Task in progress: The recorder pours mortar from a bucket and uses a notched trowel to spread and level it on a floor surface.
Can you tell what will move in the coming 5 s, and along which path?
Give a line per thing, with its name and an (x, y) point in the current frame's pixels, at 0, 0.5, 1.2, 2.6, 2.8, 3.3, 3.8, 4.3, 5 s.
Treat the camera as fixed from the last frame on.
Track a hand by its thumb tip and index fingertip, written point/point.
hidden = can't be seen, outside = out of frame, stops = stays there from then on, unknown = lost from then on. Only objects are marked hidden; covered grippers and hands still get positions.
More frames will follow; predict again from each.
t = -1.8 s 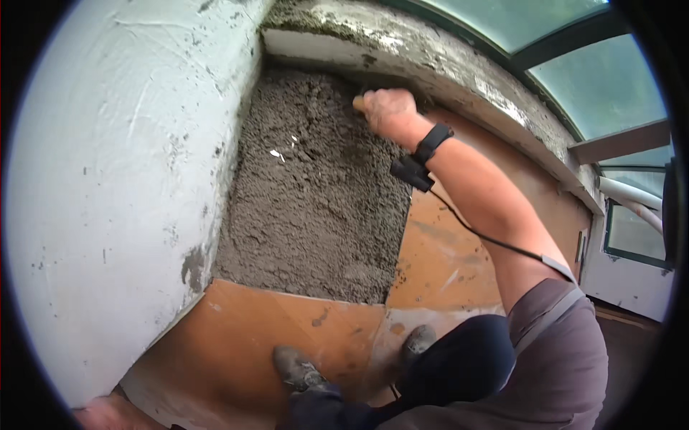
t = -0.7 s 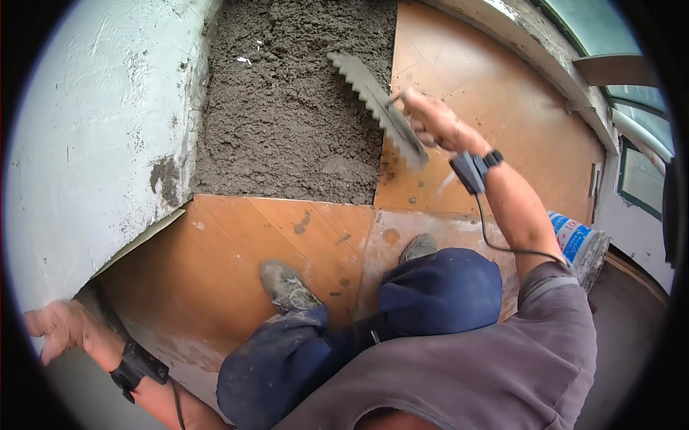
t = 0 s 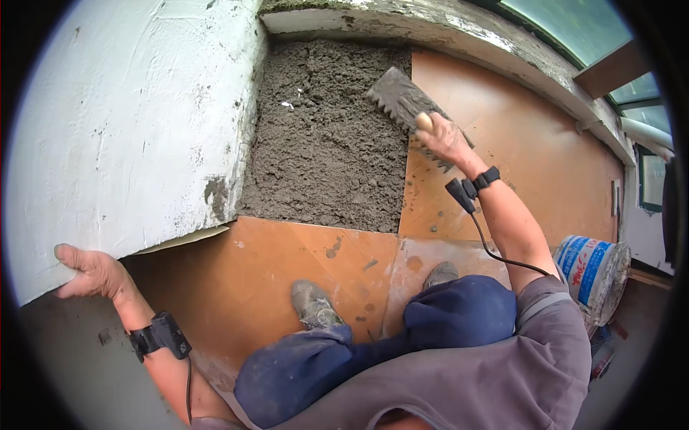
notched trowel with wooden handle: (416, 114) (312, 158) (290, 186) (307, 73) (300, 80) (377, 53) (416, 112) (436, 91) (483, 137)
left hand: (61, 245)/(60, 289) (65, 254)/(53, 285) (64, 248)/(57, 273) (69, 272)/(58, 303) (71, 274)/(61, 306) (68, 269)/(67, 301) (68, 241)/(58, 284) (68, 246)/(56, 292) unknown
right hand: (421, 133)/(430, 128) (329, 162)/(333, 157) (304, 190)/(313, 189) (317, 77)/(324, 83) (307, 80)/(315, 83) (397, 58)/(393, 53) (430, 128)/(428, 119) (438, 93)/(443, 95) (489, 147)/(495, 150)

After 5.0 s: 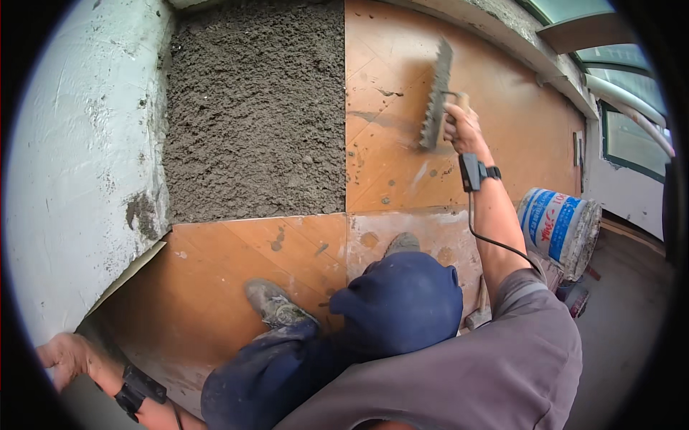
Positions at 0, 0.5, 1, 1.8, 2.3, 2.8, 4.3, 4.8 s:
notched trowel with wooden handle: (438, 96) (410, 144) (423, 171) (332, 181) (291, 98) (299, 162) (423, 109) (610, 278)
right hand: (447, 107)/(453, 110) (420, 169)/(425, 170) (429, 191)/(435, 194) (360, 198)/(360, 190) (305, 127)/(316, 110) (322, 197)/(327, 178) (437, 126)/(426, 120) (612, 282)/(606, 281)

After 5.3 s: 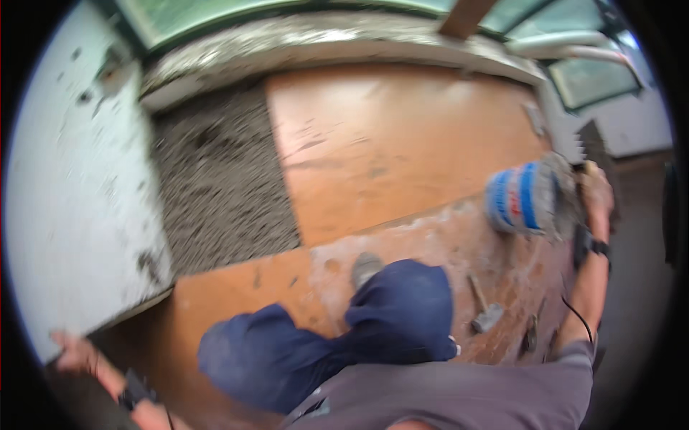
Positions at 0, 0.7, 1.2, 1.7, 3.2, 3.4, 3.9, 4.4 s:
notched trowel with wooden handle: (593, 161) (242, 194) (269, 114) (243, 152) (210, 189) (199, 210) (283, 202) (284, 180)
right hand: (588, 175)/(591, 170) (266, 203)/(257, 199) (259, 138)/(266, 129) (241, 165)/(245, 161) (225, 203)/(222, 197) (219, 221)/(217, 218) (288, 223)/(287, 215) (278, 198)/(284, 198)

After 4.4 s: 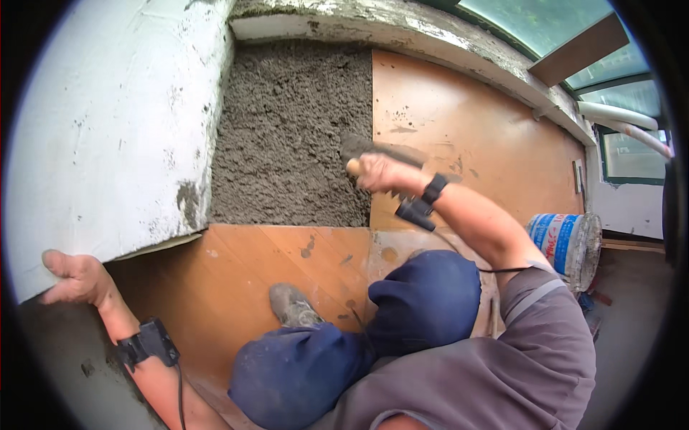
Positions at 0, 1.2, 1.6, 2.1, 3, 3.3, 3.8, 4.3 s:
notched trowel with wooden handle: (377, 157) (384, 229) (410, 174) (378, 152) (300, 170) (269, 197) (287, 205) (258, 209)
right hand: (365, 172)/(370, 174) (397, 207)/(401, 229) (417, 163)/(418, 179) (391, 143)/(394, 160) (334, 204)/(336, 193) (278, 226)/(279, 215) (315, 232)/(313, 222) (281, 233)/(281, 226)

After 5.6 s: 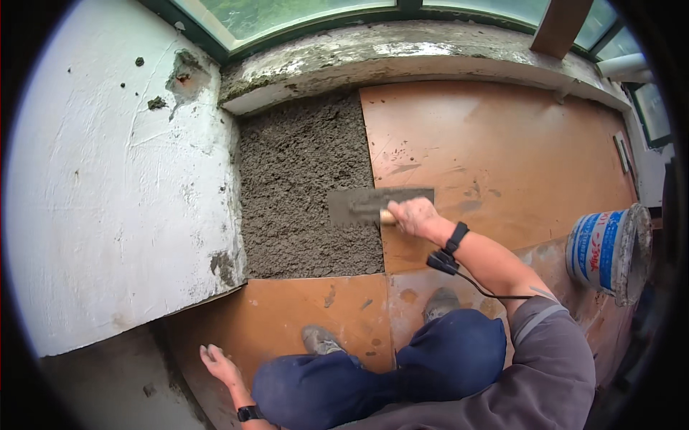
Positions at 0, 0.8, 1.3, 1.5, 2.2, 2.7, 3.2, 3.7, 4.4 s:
notched trowel with wooden handle: (380, 205) (310, 232) (288, 162) (317, 130) (266, 156) (313, 200) (338, 235) (489, 156) (464, 151)
left hand: (209, 348)/(202, 347) (262, 363)/(263, 360) (301, 397)/(306, 398) (305, 396)/(309, 396) (308, 390)/(313, 391) (297, 375)/(300, 373) (282, 355)/(283, 352) (260, 284)/(261, 284) (265, 179)/(259, 181)
right hand: (401, 219)/(401, 213) (328, 257)/(326, 245) (294, 184)/(296, 176) (315, 150)/(323, 145) (271, 136)/(273, 153) (312, 180)/(324, 197) (338, 228)/(349, 242) (506, 154)/(491, 166) (458, 141)/(450, 163)

